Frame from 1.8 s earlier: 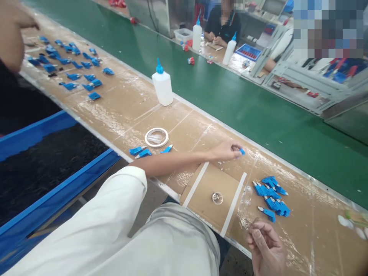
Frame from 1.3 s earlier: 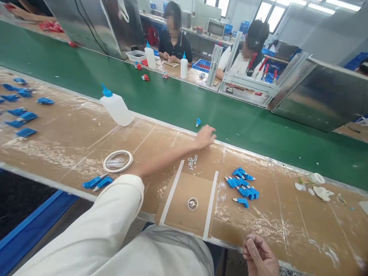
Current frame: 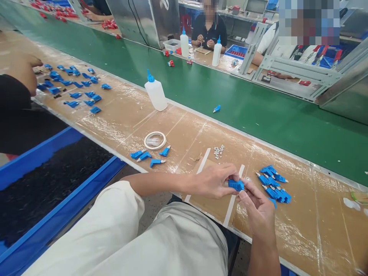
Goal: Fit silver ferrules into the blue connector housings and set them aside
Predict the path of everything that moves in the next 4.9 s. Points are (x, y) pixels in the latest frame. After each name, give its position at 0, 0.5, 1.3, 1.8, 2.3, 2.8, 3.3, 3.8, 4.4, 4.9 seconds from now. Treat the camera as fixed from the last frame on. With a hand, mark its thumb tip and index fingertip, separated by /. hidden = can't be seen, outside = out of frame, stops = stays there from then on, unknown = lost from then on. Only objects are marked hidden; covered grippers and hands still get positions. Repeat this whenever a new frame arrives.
blue connector housing: (236, 185) (235, 196) (219, 160) (219, 161) (219, 161) (218, 161) (219, 167) (218, 176) (219, 185) (219, 185)
thin applicator stick: hidden hidden (218, 188) (217, 187) (217, 186) (217, 188) (217, 189) (226, 189) stops
left hand: (239, 193)/(235, 185) (231, 179)/(227, 192) (215, 161)/(224, 158) (215, 162)/(223, 158) (215, 163)/(222, 158) (214, 162)/(222, 158) (214, 166)/(222, 162) (215, 174)/(222, 176) (216, 182)/(226, 183) (216, 182)/(225, 183)
right hand: (239, 190)/(236, 180) (237, 205)/(236, 191) (220, 185)/(220, 188) (217, 183)/(217, 186) (217, 182)/(216, 188) (220, 188)/(220, 191) (223, 191)/(221, 194) (235, 190)/(234, 191) (234, 193)/(235, 192) (230, 193)/(229, 195)

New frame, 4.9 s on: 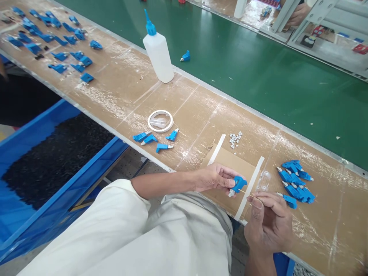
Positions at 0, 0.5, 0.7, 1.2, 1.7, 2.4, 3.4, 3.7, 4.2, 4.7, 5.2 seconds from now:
blue connector housing: (239, 184) (236, 183) (234, 180) (216, 163) (212, 152) (221, 169) (238, 171) (239, 172) (240, 173) (239, 171) (242, 176)
small silver ferrule: hidden hidden hidden hidden (238, 145) (254, 161) (245, 189) (245, 187) (242, 185) (238, 183) hidden
left hand: (239, 185)/(246, 182) (235, 183)/(244, 183) (231, 180)/(240, 180) (214, 163)/(226, 161) (210, 160)/(223, 161) (207, 172)/(213, 167) (237, 174)/(246, 167) (240, 176)/(249, 169) (241, 179)/(250, 169) (241, 178)/(248, 169) (243, 184)/(255, 175)
right hand: (255, 199)/(254, 202) (266, 201)/(266, 203) (266, 198)/(267, 199) (257, 178)/(254, 177) (241, 145)/(237, 147) (253, 162)/(251, 163) (246, 190)/(248, 191) (245, 189)/(248, 189) (243, 187)/(243, 186) (240, 187)/(240, 185) (242, 189)/(246, 188)

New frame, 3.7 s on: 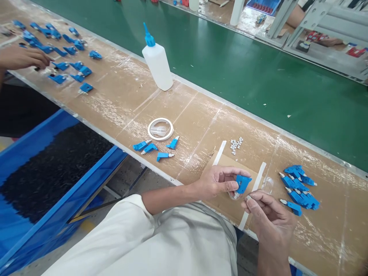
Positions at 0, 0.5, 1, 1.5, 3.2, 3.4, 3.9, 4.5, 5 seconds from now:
blue connector housing: (242, 184) (243, 185) (241, 183) (245, 189) (271, 94) stops
blue connector housing: (294, 207) (294, 207) (294, 207) (294, 207) (294, 207) (294, 207) (296, 211) (290, 208) (257, 174)
small silver ferrule: (248, 197) (244, 195) (241, 193) hidden hidden hidden hidden hidden hidden
left hand: (243, 187)/(251, 177) (244, 190)/(252, 178) (243, 188)/(250, 178) (246, 195)/(257, 184) (252, 111)/(249, 108) (241, 150)/(245, 148) (268, 185)/(267, 186) (288, 203)/(281, 205) (262, 177)/(263, 175)
right hand: (248, 199)/(251, 199) (246, 197)/(246, 196) (242, 196)/(243, 195) (245, 200)/(249, 198) unknown

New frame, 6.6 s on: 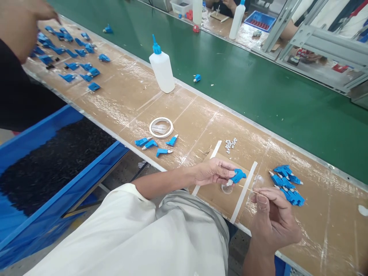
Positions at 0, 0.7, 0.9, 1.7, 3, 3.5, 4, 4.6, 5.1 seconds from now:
blue connector housing: (237, 176) (237, 177) (236, 176) (227, 162) (215, 141) (226, 153) (241, 174) (243, 176) (243, 171)
thin applicator stick: (250, 190) (242, 185) (243, 184) (232, 187) hidden hidden hidden hidden hidden
small silver ferrule: hidden hidden hidden hidden (238, 159) (241, 183) (254, 196) (247, 188) (243, 185)
left hand: (238, 175)/(242, 175) (238, 177)/(240, 176) (237, 176)/(240, 176) (229, 165)/(233, 164) (217, 151)/(222, 148) (223, 157)/(228, 154) (235, 172)/(242, 171) (240, 176)/(244, 172) (243, 178)/(246, 170)
right hand: (260, 194)/(259, 194) (251, 191)/(250, 192) (251, 191)/(250, 191) (238, 189)/(237, 182) (240, 160)/(237, 162) (240, 186)/(239, 183) (255, 195)/(254, 193) (248, 190)/(245, 187) (244, 186)/(242, 186)

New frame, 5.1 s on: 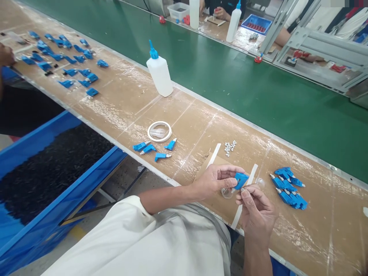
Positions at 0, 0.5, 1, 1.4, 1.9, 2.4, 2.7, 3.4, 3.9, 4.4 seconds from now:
blue connector housing: (240, 180) (237, 176) (236, 177) (233, 180) (229, 181) (251, 126) (247, 117) (237, 94) stops
blue connector housing: hidden hidden (278, 183) (278, 183) (278, 183) (278, 183) (278, 183) (283, 186) (289, 208) (276, 202)
left hand: (243, 183)/(246, 173) (243, 183)/(244, 173) (241, 184)/(246, 175) (241, 188)/(246, 178) (243, 189)/(247, 179) (245, 129)/(247, 125) (235, 104)/(236, 99) (277, 188)/(276, 185) (288, 205)/(281, 206) (282, 209)/(274, 207)
right hand: (244, 191)/(242, 191) (241, 190)/(239, 192) (238, 191)/(238, 192) (239, 193)/(242, 192) (239, 194)/(242, 190) (268, 208)/(266, 205) (292, 237)/(287, 236) (306, 229)/(302, 230) (299, 214)/(286, 196) (287, 208)/(276, 192)

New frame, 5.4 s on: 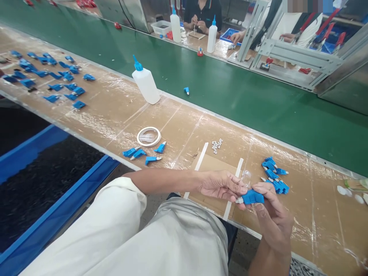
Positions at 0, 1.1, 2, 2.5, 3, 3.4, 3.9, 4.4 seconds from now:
blue connector housing: (252, 198) (233, 189) (211, 149) (213, 151) (216, 160) (221, 176) stops
thin applicator stick: hidden hidden (216, 181) (219, 183) (223, 182) (233, 185) (229, 182) (227, 185)
left hand: (249, 192)/(247, 197) (232, 184)/(236, 184) (210, 148)/(210, 148) (211, 152)/(215, 150) (215, 160)/(220, 159) (220, 174)/(226, 174) stops
right hand: (257, 202)/(253, 190) (239, 198)/(247, 184) (218, 179)/(215, 178) (223, 186)/(218, 184) (231, 182)/(230, 185) (241, 187)/(239, 188) (236, 186)/(233, 185) (233, 188)/(230, 189)

